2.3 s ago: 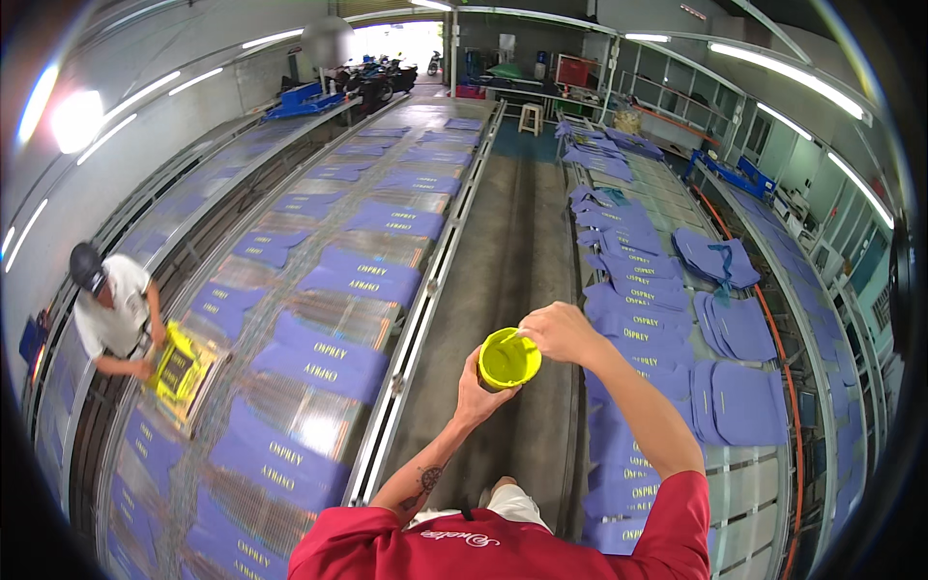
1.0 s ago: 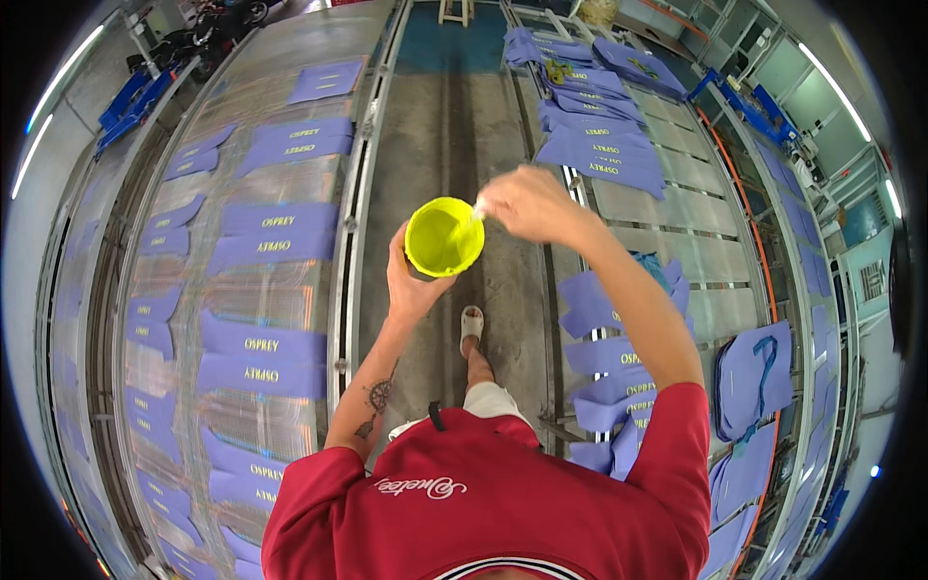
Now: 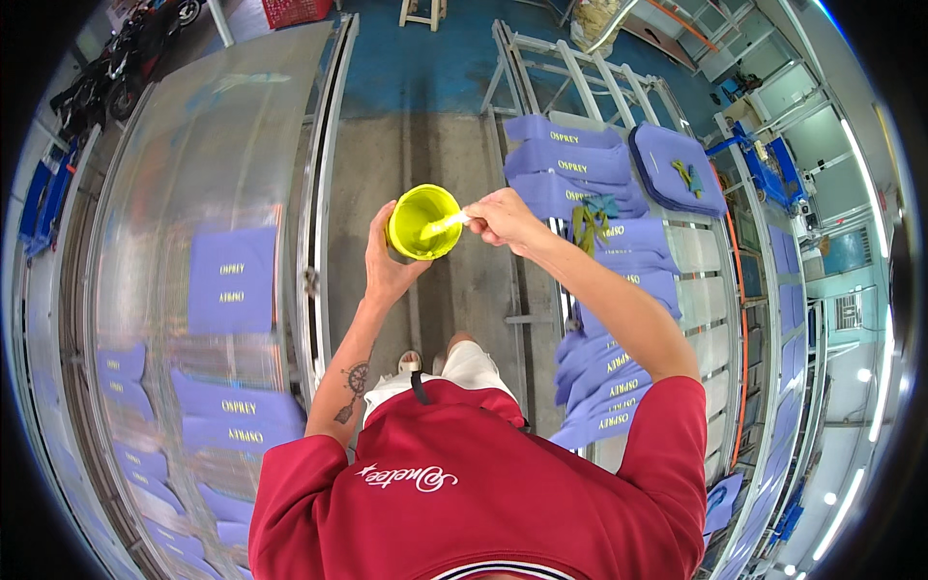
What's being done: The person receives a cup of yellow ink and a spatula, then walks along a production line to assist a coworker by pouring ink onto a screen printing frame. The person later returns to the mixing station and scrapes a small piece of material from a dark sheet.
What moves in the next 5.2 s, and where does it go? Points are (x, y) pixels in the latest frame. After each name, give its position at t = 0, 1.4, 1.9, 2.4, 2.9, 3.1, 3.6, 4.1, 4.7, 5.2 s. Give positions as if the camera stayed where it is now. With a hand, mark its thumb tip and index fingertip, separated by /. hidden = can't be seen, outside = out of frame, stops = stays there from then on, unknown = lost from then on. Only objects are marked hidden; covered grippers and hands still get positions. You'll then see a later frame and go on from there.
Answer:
yellow ink cup: (425, 223) outside outside outside (193, 6) (170, 22) (118, 70) (81, 131) (52, 217) (39, 304)
white-handled spatula: (447, 223) outside outside outside outside (168, 12) (112, 64) (77, 121) (45, 207) (30, 298)
left hand: (430, 253)/(393, 204) outside outside outside (203, 1)/(187, 11) (180, 16)/(164, 27) (126, 63)/(114, 76) (87, 122)/(79, 137) (55, 207)/(51, 223) (41, 291)/(41, 312)
right hand: (467, 214)/(467, 227) outside outside outside outside (165, 11)/(165, 12) (110, 61)/(110, 64) (74, 121)/(74, 125) (40, 211)/(42, 213) (27, 303)/(28, 305)

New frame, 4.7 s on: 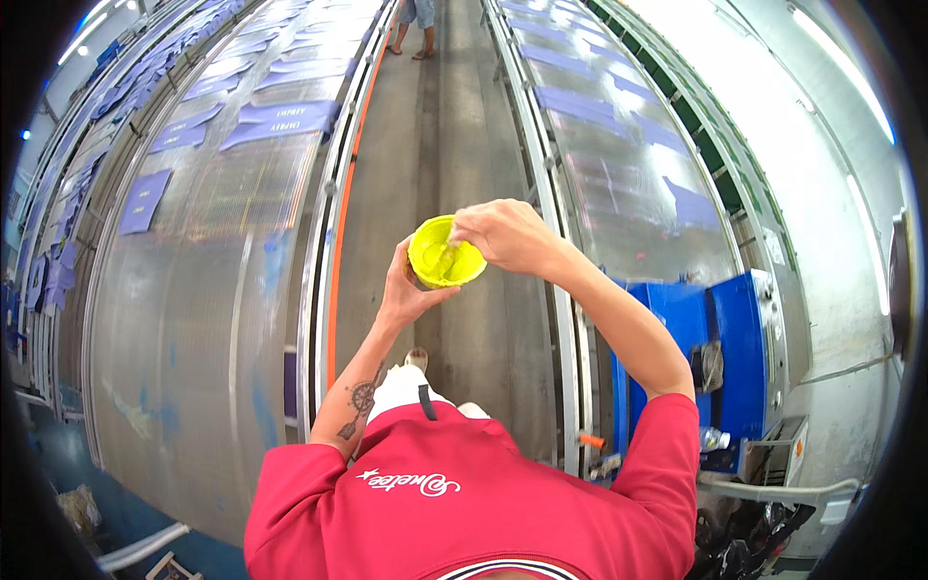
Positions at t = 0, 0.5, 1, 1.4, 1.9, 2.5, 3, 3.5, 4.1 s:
yellow ink cup: (447, 254) (443, 105) (445, 42) (445, 9) outside outside outside outside outside
white-handled spatula: (451, 248) (458, 88) (453, 20) (454, 1) outside outside outside outside outside
left hand: (456, 287)/(426, 233) (448, 125)/(424, 95) (452, 53)/(432, 38) (449, 16)/(435, 7) outside outside outside outside outside
right hand: (467, 230)/(467, 233) (467, 76)/(467, 79) (460, 15)/(463, 18) outside outside outside outside outside outside

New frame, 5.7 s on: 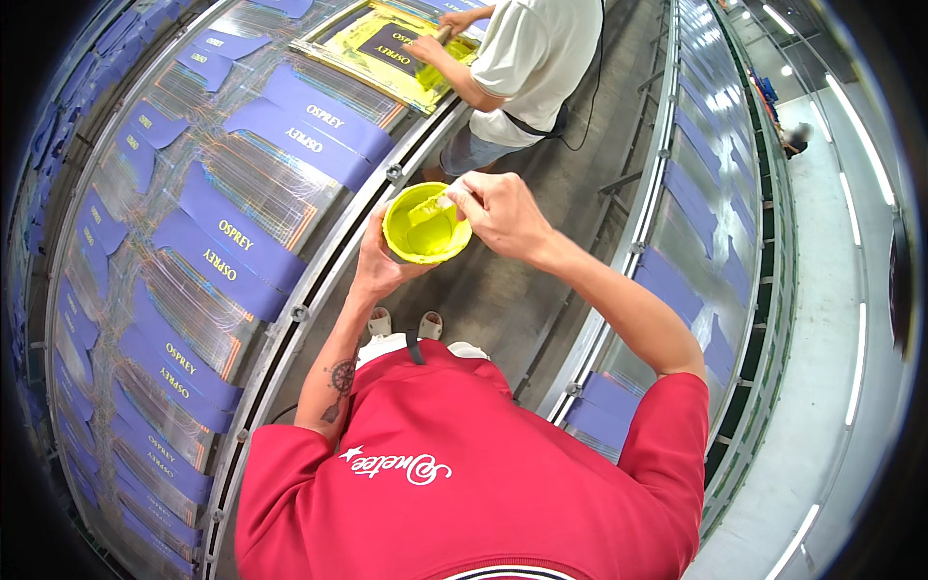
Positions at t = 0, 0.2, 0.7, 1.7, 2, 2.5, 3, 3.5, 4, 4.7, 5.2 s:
yellow ink cup: (426, 223) (430, 225) (414, 252) (376, 312) (331, 391) (281, 475) (252, 515) (234, 509) (210, 455) (230, 257) (279, 200)
white-handled spatula: (439, 203) (455, 235) (459, 202) (399, 300) (315, 382) (284, 509) (233, 531) (233, 542) (197, 473) (242, 278) (283, 228)
right hand: (457, 199)/(461, 206) (473, 225)/(478, 223) (480, 205)/(481, 202) (428, 311)/(426, 303) (344, 375)/(338, 374) (288, 494)/(283, 494) (244, 532)/(241, 527) (238, 536)/(235, 532) (214, 474)/(209, 470) (256, 292)/(258, 283) (290, 242)/(293, 235)

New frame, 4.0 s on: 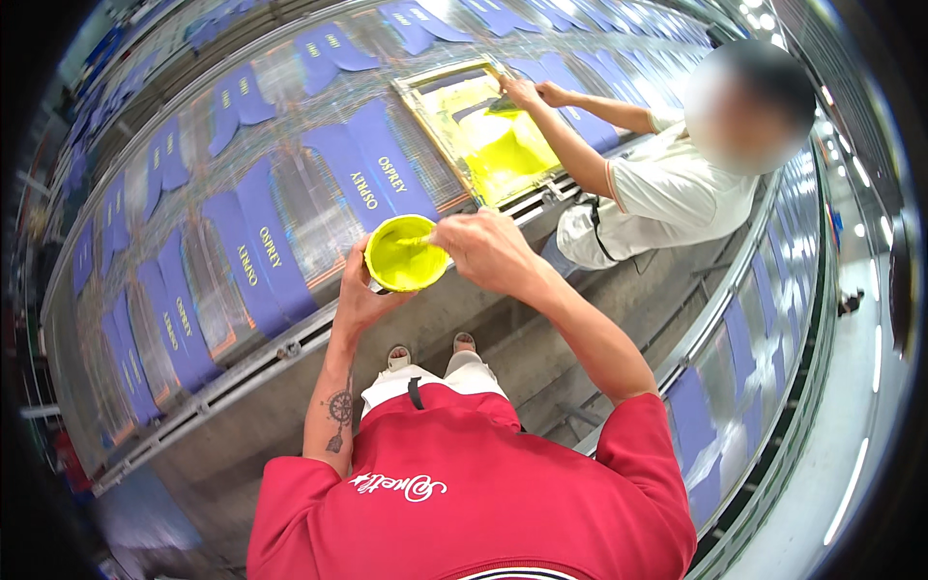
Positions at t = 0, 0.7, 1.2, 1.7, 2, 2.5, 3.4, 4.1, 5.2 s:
yellow ink cup: (406, 254) (501, 140) (536, 135) (540, 144) (525, 147) (526, 145) (528, 136) (502, 135) (509, 122)
white-handled spatula: (419, 241) (518, 154) (542, 150) (539, 164) (522, 167) (530, 177) (538, 170) (518, 172) (530, 157)
left hand: (416, 290)/(385, 233) (490, 161)/(502, 120) (520, 147)/(545, 120) (520, 140)/(554, 136) (505, 141)/(541, 139) (509, 140)/(543, 144) (516, 125)/(544, 133) (489, 125)/(520, 131) (489, 118)/(527, 114)
right hand: (450, 247)/(444, 243) (527, 167)/(528, 165) (546, 160)/(546, 159) (539, 172)/(541, 169) (520, 183)/(526, 175) (524, 195)/(535, 183) (531, 190)/(543, 178) (511, 201)/(522, 189) (536, 173)/(532, 172)

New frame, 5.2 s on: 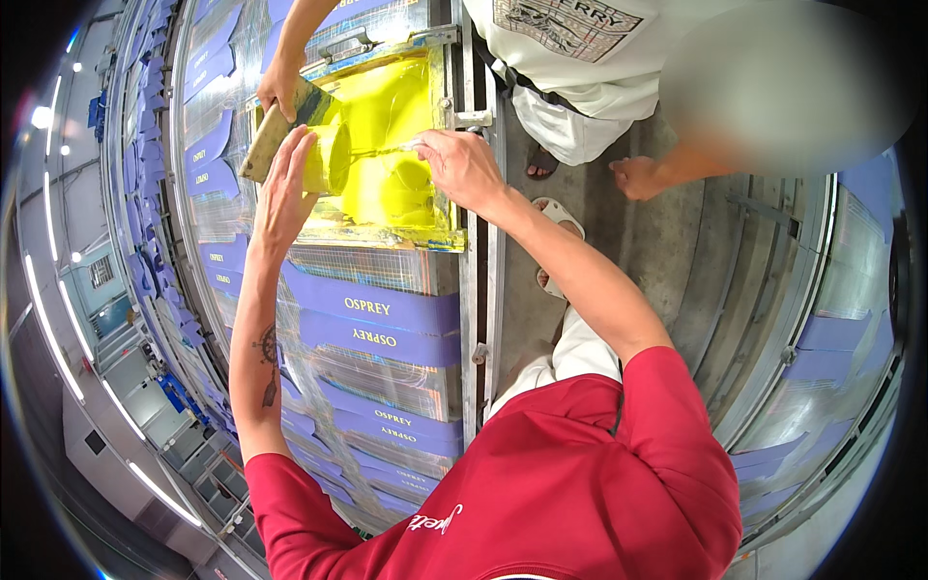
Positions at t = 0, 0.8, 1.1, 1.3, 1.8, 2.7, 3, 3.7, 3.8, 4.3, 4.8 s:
yellow ink cup: (325, 159) (329, 155) (343, 190) (355, 181) (321, 193) (304, 444) (418, 549) (530, 577) outside outside outside
white-handled spatula: (392, 148) (374, 167) (368, 146) (341, 166) (323, 175) (328, 468) (440, 565) outside stops
left hand: (314, 186)/(313, 132) (334, 184)/(300, 142) (370, 199)/(328, 193) (386, 187)/(345, 187) (353, 196)/(326, 191) (343, 455)/(322, 444) (446, 550)/(423, 550) (540, 577)/(535, 576) (538, 579)/outside outside outside
right hand: (424, 148)/(421, 149) (404, 163)/(401, 162) (402, 134)/(402, 133) (353, 142)/(367, 144) (353, 260)/(370, 246) (508, 355)/(508, 345) (535, 382)/(536, 371) (532, 478)/(523, 477) (522, 489)/(515, 488) (505, 547)/(505, 542) (514, 486)/(513, 480)

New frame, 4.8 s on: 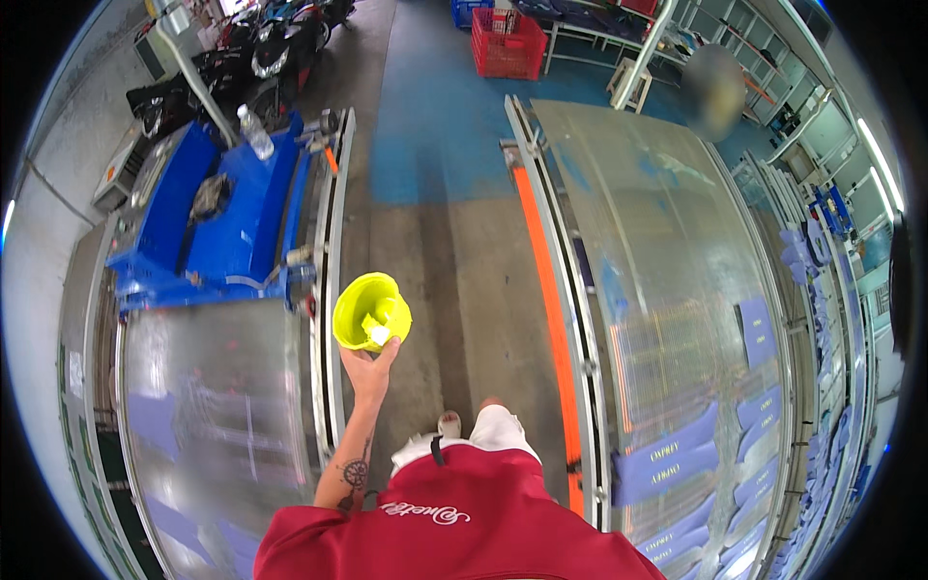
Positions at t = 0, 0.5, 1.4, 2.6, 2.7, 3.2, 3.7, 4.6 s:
yellow ink cup: (371, 313) (350, 138) (401, 27) (612, 27) (630, 33) (697, 62) (751, 108) (804, 204)
white-handled spatula: (377, 329) (352, 144) (405, 30) (609, 26) (626, 32) (694, 60) (748, 107) (801, 202)
left hand: (394, 340)/(355, 311) (366, 149)/(340, 140) (411, 32)/(395, 26) (613, 30)/(614, 27) (629, 36)/(629, 33) (694, 63)/(696, 61) (744, 107)/(751, 107) (799, 200)/(805, 204)
right hand: (534, 491)/(538, 496) (510, 278)/(512, 283) (528, 88)/(532, 88) (512, 127)/(509, 130) (520, 122)/(516, 125) (683, 103)/(687, 104) (693, 109)/(694, 111) (781, 196)/(779, 196)

